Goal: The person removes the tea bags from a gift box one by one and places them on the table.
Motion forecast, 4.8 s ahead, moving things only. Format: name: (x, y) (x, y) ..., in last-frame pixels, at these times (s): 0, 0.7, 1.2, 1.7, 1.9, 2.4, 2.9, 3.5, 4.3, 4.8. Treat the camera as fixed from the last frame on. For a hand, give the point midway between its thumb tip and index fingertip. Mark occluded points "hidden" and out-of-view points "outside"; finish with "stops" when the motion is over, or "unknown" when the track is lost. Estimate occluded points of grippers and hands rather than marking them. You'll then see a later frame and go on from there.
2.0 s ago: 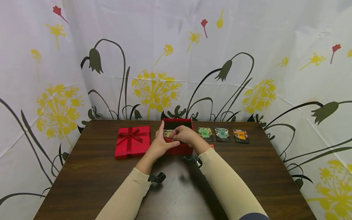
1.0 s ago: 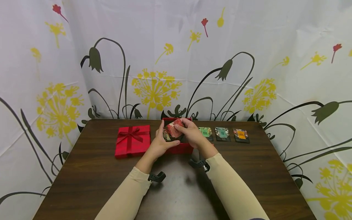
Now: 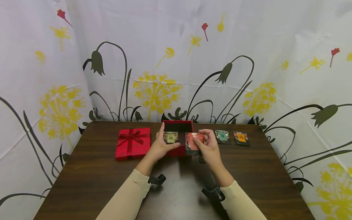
pinkish-red tea bag: (194, 143) (224, 151) (231, 154) (227, 156) (227, 156) (226, 156) (226, 156) (226, 156) (229, 156) (229, 156)
right hand: (190, 134) (218, 147) (223, 149) (220, 153) (221, 153) (217, 154) (217, 154) (218, 153) (221, 141) (192, 132)

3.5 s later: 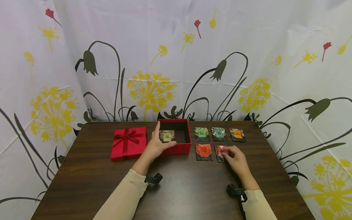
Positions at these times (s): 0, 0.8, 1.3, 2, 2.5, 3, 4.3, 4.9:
right hand: (214, 150) (216, 139) (187, 130) (171, 123) (171, 124) (168, 123) (160, 129) (164, 126)

